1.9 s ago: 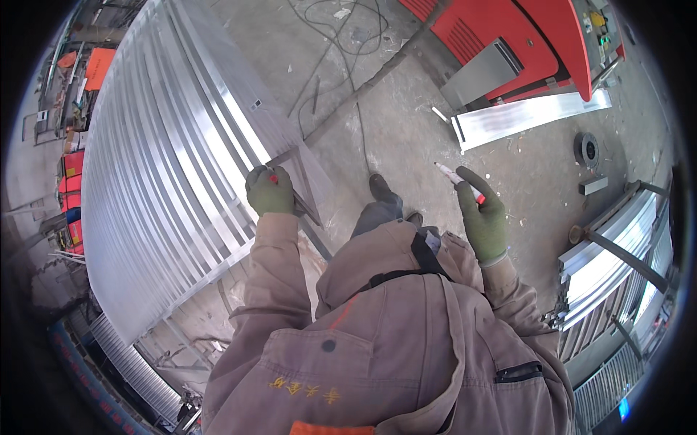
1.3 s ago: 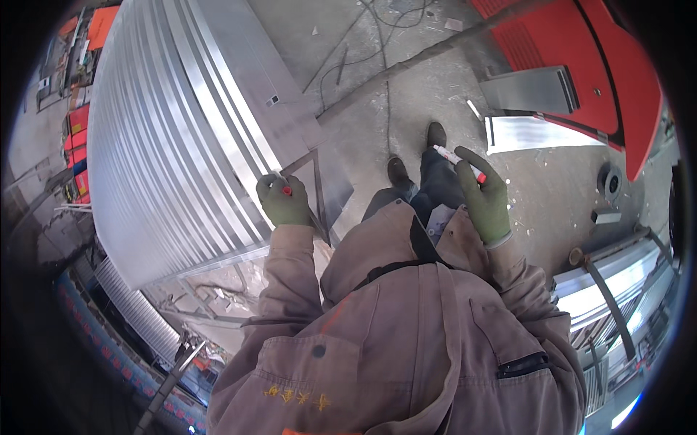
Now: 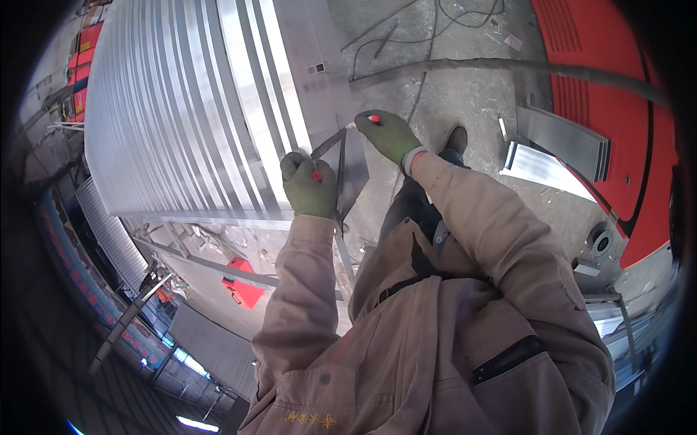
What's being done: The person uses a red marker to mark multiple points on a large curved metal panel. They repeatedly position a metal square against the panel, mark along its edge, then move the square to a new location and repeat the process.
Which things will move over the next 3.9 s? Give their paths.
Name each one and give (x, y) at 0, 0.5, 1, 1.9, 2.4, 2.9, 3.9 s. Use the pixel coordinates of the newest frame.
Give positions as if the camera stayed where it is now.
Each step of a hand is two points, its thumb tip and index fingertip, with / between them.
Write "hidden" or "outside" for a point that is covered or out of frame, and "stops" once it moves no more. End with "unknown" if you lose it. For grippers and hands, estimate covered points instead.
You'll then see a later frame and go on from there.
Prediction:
red and white marker: (366, 121) (369, 124) (366, 125) (360, 127) (349, 131) (349, 118) (355, 123)
right hand: (357, 122)/(360, 126) (362, 123)/(365, 128) (360, 125)/(362, 128) (355, 127)/(355, 128) (342, 131)/(346, 135) (349, 113)/(345, 119) (355, 120)/(354, 121)

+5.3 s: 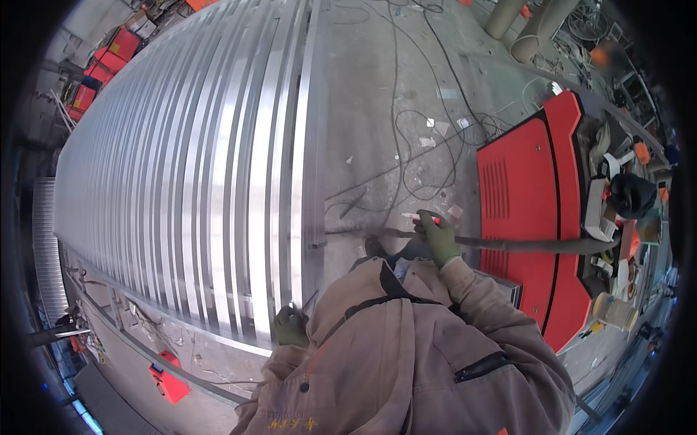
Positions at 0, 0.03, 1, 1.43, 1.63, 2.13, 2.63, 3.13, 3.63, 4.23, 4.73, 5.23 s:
metal triangle square: (309, 303) (309, 302) (288, 135) (316, 51) (315, 32) (314, 6) (322, 7) stops
red and white marker: (421, 217) (418, 213) (410, 100) (432, 53) (432, 50) (421, 14) (405, 1) outside outside outside stops
red marker cap: hidden hidden (255, 152) (291, 55) (292, 32) (300, 1) (313, 3) stops
left hand: (301, 316)/(297, 315) (301, 317)/(297, 316) (265, 142)/(261, 149) (300, 50)/(294, 54) (301, 29)/(295, 33) outside/(302, 2) outside/(312, 2) stops
right hand: (423, 215)/(419, 215) (419, 211)/(415, 211) (412, 96)/(406, 103) (433, 46)/(428, 54) (434, 43)/(429, 52) (422, 9)/(419, 17) outside/(404, 3) outside outside outside stops

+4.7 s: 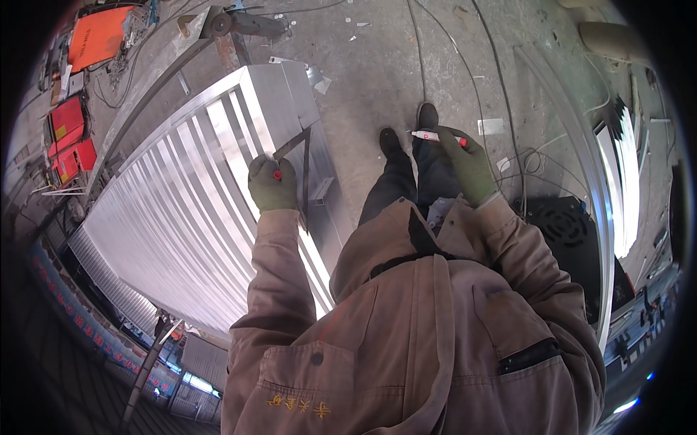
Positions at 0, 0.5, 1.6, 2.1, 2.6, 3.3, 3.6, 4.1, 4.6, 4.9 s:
red and white marker: (438, 137) (434, 137) (404, 119) (369, 115) (363, 117) (326, 118) (321, 121) (318, 119) (302, 110) (333, 106)
red marker cap: (278, 175) (278, 175) (285, 177) (283, 176) (283, 178) (282, 179) (284, 179) (285, 178) (284, 179) (284, 192)
left hand: (284, 161)/(279, 170) (285, 162)/(279, 170) (286, 164)/(283, 172) (284, 161)/(279, 175) (287, 165)/(283, 175) (284, 163)/(278, 176) (285, 163)/(279, 174) (287, 162)/(281, 173) (288, 166)/(283, 172) (287, 179)/(283, 185)
right hand: (443, 131)/(435, 133) (440, 131)/(433, 134) (407, 113)/(401, 116) (368, 111)/(365, 113) (361, 113)/(359, 117) (315, 119)/(319, 122) (314, 122)/(315, 125) (309, 121)/(313, 127) (302, 100)/(300, 109) (331, 98)/(327, 103)

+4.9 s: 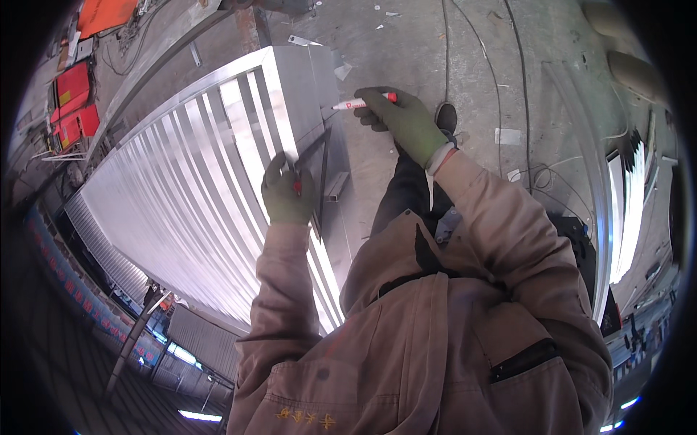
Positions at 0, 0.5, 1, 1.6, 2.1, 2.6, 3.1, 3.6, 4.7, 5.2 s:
metal triangle square: (319, 165) (325, 180) (325, 180) (324, 174) (329, 170) (338, 164) (348, 159) (475, 121) (500, 3) (511, 22)
red and white marker: (364, 102) (336, 138) (332, 138) (444, 112) (437, 54) outside outside (242, 67) (274, 85) (274, 90)
red marker cap: (297, 186) (309, 202) (310, 203) (308, 202) hidden hidden hidden hidden hidden hidden
left hand: (302, 172)/(297, 178) (312, 182)/(307, 198) (314, 186)/(312, 194) (310, 185)/(309, 196) (318, 195)/(316, 195) (336, 188)/(333, 189) (366, 161)/(366, 168) (469, 130)/(478, 133) outside (519, 16)/(521, 17)
right hand: (364, 94)/(357, 97) (331, 143)/(332, 136) (328, 141)/(330, 133) (444, 112)/(439, 105) (421, 55)/(415, 47) outside (232, 15)/(228, 17) (256, 82)/(231, 99) (300, 79)/(277, 105) (299, 79)/(279, 104)

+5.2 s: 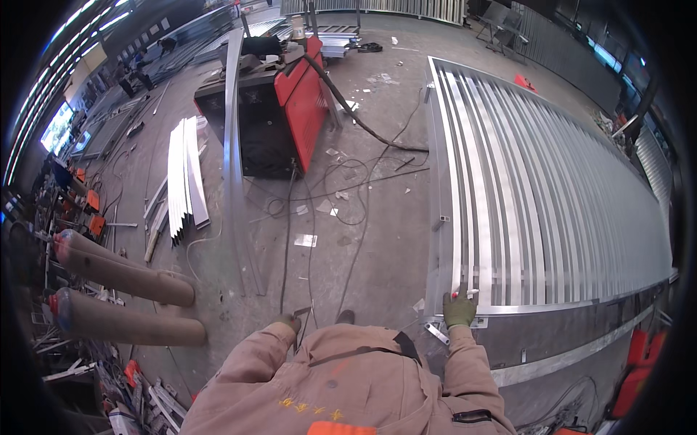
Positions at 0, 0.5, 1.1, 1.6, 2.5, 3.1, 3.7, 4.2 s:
metal triangle square: (304, 318) (312, 260) (397, 267) (395, 263) (382, 250) (369, 266) (354, 283) (346, 286)
red and white marker: (462, 294) (458, 283) (404, 285) (391, 284) (380, 271) (371, 274) (325, 272) (319, 292)
red marker cap: hidden (305, 277) (368, 284) (372, 281) hidden hidden hidden hidden
left hand: (298, 320)/(294, 322) (310, 272)/(306, 265) (377, 285)/(373, 277) (377, 283)/(376, 276) (366, 271)/(370, 262) (354, 270)/(360, 264) (338, 275)/(335, 273) (318, 292)/(320, 283)
right hand: (446, 296)/(462, 284) (452, 281)/(463, 267) (410, 281)/(403, 278) (390, 282)/(388, 274) (377, 269)/(384, 269) (377, 271)/(394, 251) (377, 292)/(382, 290) (444, 292)/(460, 296)

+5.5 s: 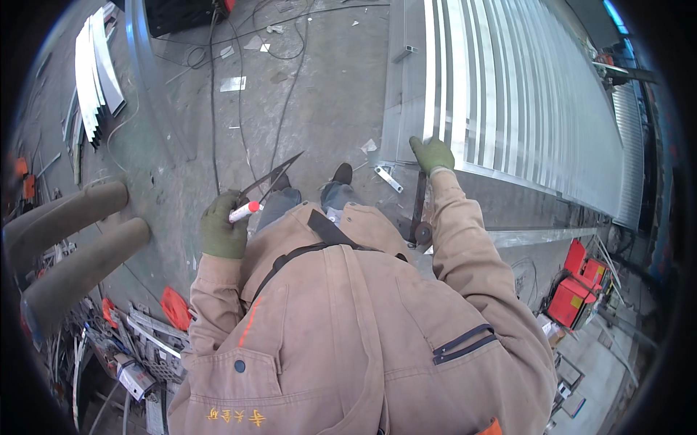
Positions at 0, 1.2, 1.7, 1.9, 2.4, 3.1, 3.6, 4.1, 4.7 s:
metal triangle square: (270, 179) (236, 128) (246, 127) (249, 130) (249, 138) (254, 193) (264, 175) (264, 157) (280, 139)
red and white marker: (244, 212) (209, 157) (220, 154) (221, 156) (221, 164) (234, 220) (245, 207) (248, 186) (266, 162)
left hand: (245, 209)/(241, 197) (203, 161)/(203, 142) (213, 159)/(213, 138) (217, 160)/(216, 141) (217, 166)/(216, 151) (229, 215)/(225, 204) (239, 200)/(234, 191) (242, 182)/(238, 172) (257, 157)/(256, 147)
right hand: (412, 139)/(427, 149) (417, 141)/(436, 151) (417, 142)/(436, 152) (416, 142)/(436, 151) (415, 139)/(436, 146) (416, 125)/(437, 133) (418, 128)/(437, 138) (418, 127)/(437, 143) (418, 129)/(434, 145)

